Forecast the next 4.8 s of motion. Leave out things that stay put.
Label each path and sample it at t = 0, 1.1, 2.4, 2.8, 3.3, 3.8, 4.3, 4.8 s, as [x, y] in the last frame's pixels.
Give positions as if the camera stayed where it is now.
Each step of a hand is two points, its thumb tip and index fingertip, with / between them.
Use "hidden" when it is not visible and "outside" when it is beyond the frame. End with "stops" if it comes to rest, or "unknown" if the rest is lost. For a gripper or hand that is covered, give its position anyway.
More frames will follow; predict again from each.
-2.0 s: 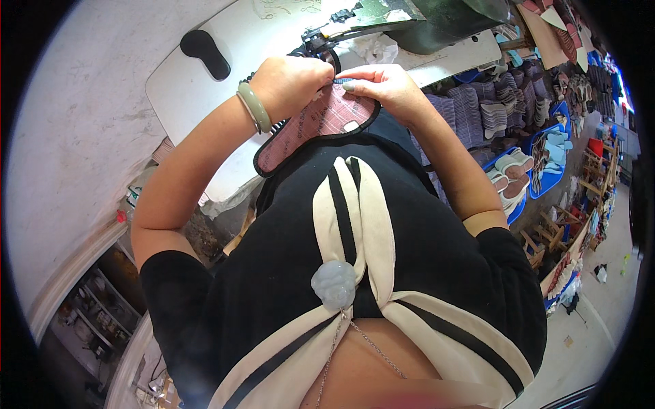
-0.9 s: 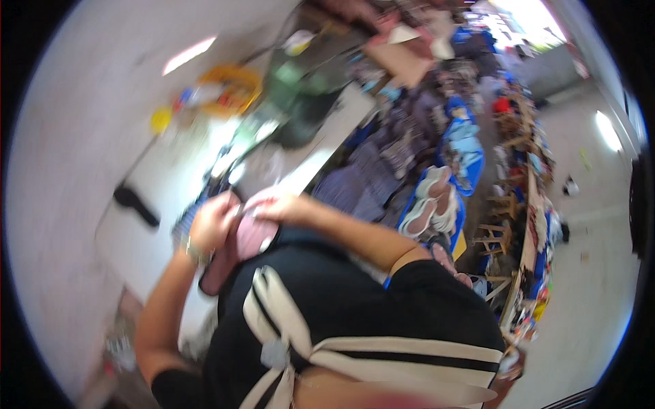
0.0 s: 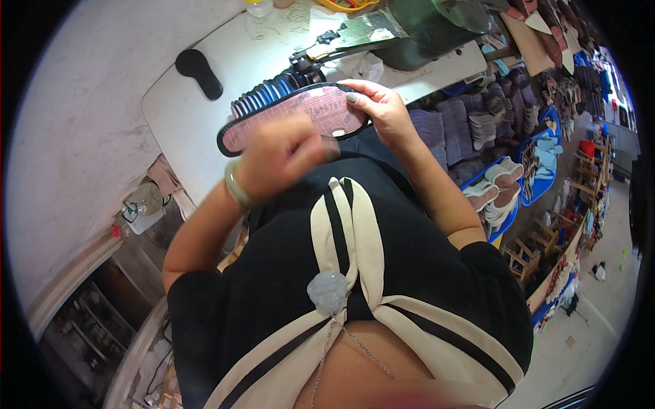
pink insole with black edging and black back: [290, 110] [250, 125] [255, 126] [267, 114] [267, 107] [281, 61] [282, 46] [268, 79]
left hand: [328, 151]/[311, 145] [295, 138]/[297, 129] [290, 132]/[294, 129] [303, 129]/[306, 127] [302, 112]/[309, 110] [300, 68]/[288, 61] [296, 48]/[291, 49] [270, 93]/[217, 80]
right hand: [347, 101]/[337, 87] [306, 105]/[311, 103] [305, 120]/[300, 117] [318, 108]/[321, 110] [319, 98]/[319, 102] [322, 88]/[321, 96] [321, 65]/[318, 75] [317, 83]/[315, 93]

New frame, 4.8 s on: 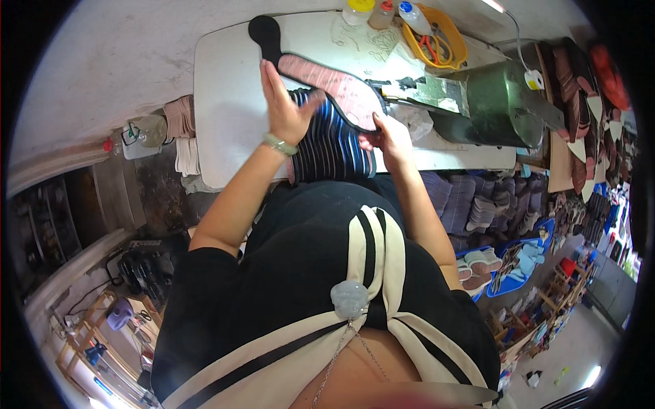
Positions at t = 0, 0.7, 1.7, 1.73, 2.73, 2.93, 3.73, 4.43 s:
pink insole with black edging and black back: [333, 85] [292, 43] stops
pink insole with black edging and black back: hidden hidden [354, 116] [355, 111] [376, 77] [367, 77] [351, 124] [386, 108]
left hand: [332, 102]/[293, 63] [286, 112]/[266, 106] [356, 107]/[363, 105] [355, 103]/[363, 102] [394, 81]/[395, 75] [389, 82]/[392, 77] [388, 87]/[391, 74] [387, 60]/[369, 46]
right hand: [376, 115]/[368, 122] [355, 134]/[348, 134] [353, 145]/[376, 108] [353, 151]/[376, 110] [382, 97]/[373, 99] [383, 95]/[372, 102] [394, 100]/[382, 107] [384, 147]/[371, 145]

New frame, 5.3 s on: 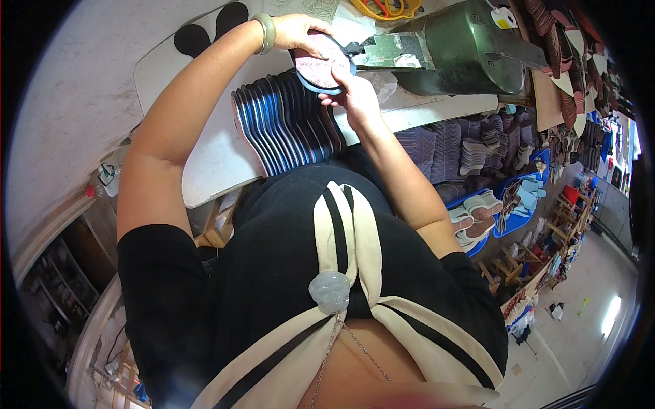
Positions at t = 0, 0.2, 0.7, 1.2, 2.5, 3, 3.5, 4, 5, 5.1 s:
pink insole with black edging and black back: [312, 56] [300, 58] [291, 93] [330, 85] [222, 36] stops
pink insole with black edging and black back: hidden hidden hidden hidden [268, 110] [308, 99] [336, 67] [319, 53] [306, 109] [326, 112]
left hand: [321, 57]/[333, 37] [318, 54]/[327, 37] [317, 61]/[308, 43] [328, 56]/[302, 48] [249, 121]/[244, 110] [304, 91]/[312, 85] [317, 45]/[311, 44] [338, 58]/[341, 40] [331, 61]/[334, 40] [336, 62]/[331, 46]
right hand: [336, 69]/[324, 77] [339, 66]/[327, 75] [342, 63]/[331, 76] [341, 110]/[331, 100] [283, 110]/[281, 95] [310, 111]/[323, 79] [373, 80]/[370, 69] [334, 76]/[323, 80] [349, 78]/[336, 89] [349, 108]/[337, 110]

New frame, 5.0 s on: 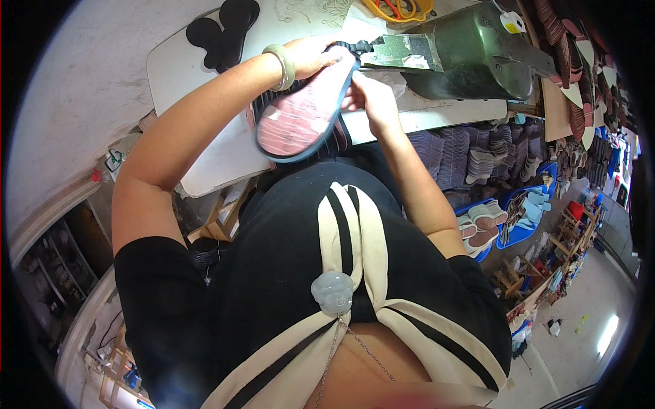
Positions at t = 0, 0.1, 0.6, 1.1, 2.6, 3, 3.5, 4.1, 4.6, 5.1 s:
pink insole with black edging and black back: [312, 104] [331, 108] [348, 79] [329, 55] [337, 82] [343, 66] [236, 29] stops
pink insole with black edging and black back: hidden hidden hidden hidden hidden hidden hidden [308, 98] [323, 81] [340, 59]
left hand: [339, 59]/[343, 39] [344, 60]/[340, 44] [333, 31]/[315, 20] [303, 12]/[286, 8] [336, 56]/[314, 40] [327, 39]/[302, 30] [258, 118]/[242, 121] [293, 98]/[303, 90] [312, 67]/[319, 63] [321, 30]/[324, 40]
right hand: [356, 76]/[343, 87] [354, 106]/[344, 108] [346, 129]/[336, 128] [336, 95]/[328, 99] [345, 112]/[337, 105] [369, 94]/[358, 86] [246, 75]/[257, 49] [320, 87]/[317, 84] [328, 118]/[343, 78] [364, 94]/[349, 103]

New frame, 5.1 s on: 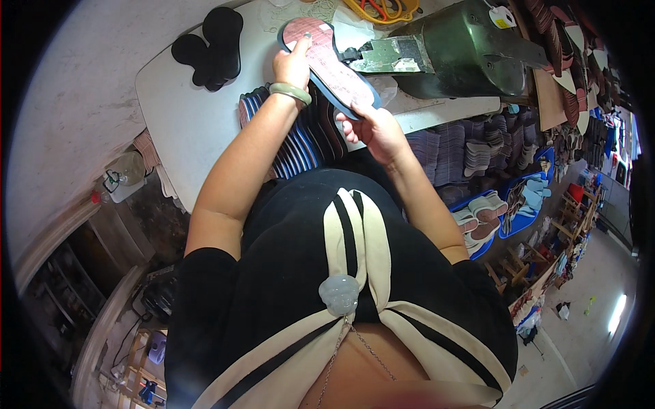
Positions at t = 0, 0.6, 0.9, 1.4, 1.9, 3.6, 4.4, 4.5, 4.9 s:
pink insole with black edging and black back: [330, 69] [307, 57] [282, 72] [305, 120] [340, 99] [287, 102] [333, 81] [332, 79] [246, 52]
left hand: [307, 39]/[311, 49] [332, 63]/[322, 48] [324, 61]/[328, 49] [332, 65]/[332, 48] [323, 47]/[302, 34] [314, 70]/[305, 52] [321, 47]/[297, 43] [319, 44]/[297, 44] [239, 107]/[221, 111]
right hand: [356, 103]/[342, 113] [331, 74]/[318, 85] [338, 73]/[332, 89] [350, 107]/[336, 117] [344, 143]/[332, 142] [338, 74]/[329, 89] [352, 108]/[342, 102] [356, 103]/[345, 97] [253, 90]/[262, 63]

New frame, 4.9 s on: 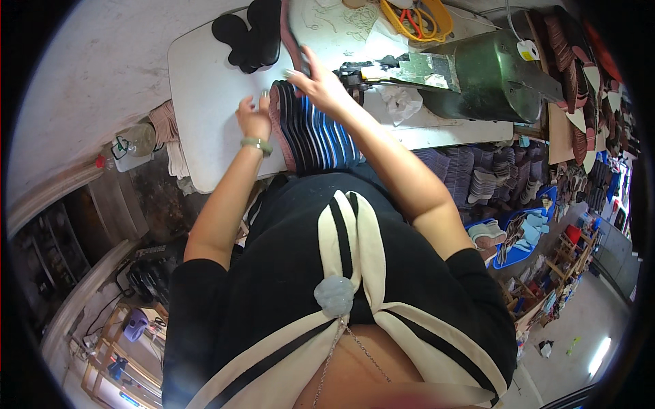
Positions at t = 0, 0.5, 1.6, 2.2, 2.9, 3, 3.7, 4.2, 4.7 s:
pink insole with black edging and black back: [293, 39] [276, 21] stops
pink insole with black edging and black back: hidden [308, 107] [366, 76] [350, 62] [319, 95] [322, 102] [366, 97] [357, 71] [346, 64]
left hand: [267, 94]/[247, 95] [280, 113]/[282, 108] [354, 57]/[341, 53] [372, 64]/[369, 54] [363, 67]/[372, 51] [363, 69]/[369, 52] [363, 48]/[343, 39] [343, 25]/[327, 19] [350, 69]/[363, 52]
right hand: [290, 76]/[302, 53] [312, 118]/[318, 104] [393, 94]/[392, 86] [362, 78]/[351, 87] [375, 90]/[366, 96] [373, 97]/[362, 100] [400, 111]/[384, 108] [353, 112]/[341, 116] [361, 89]/[349, 95]

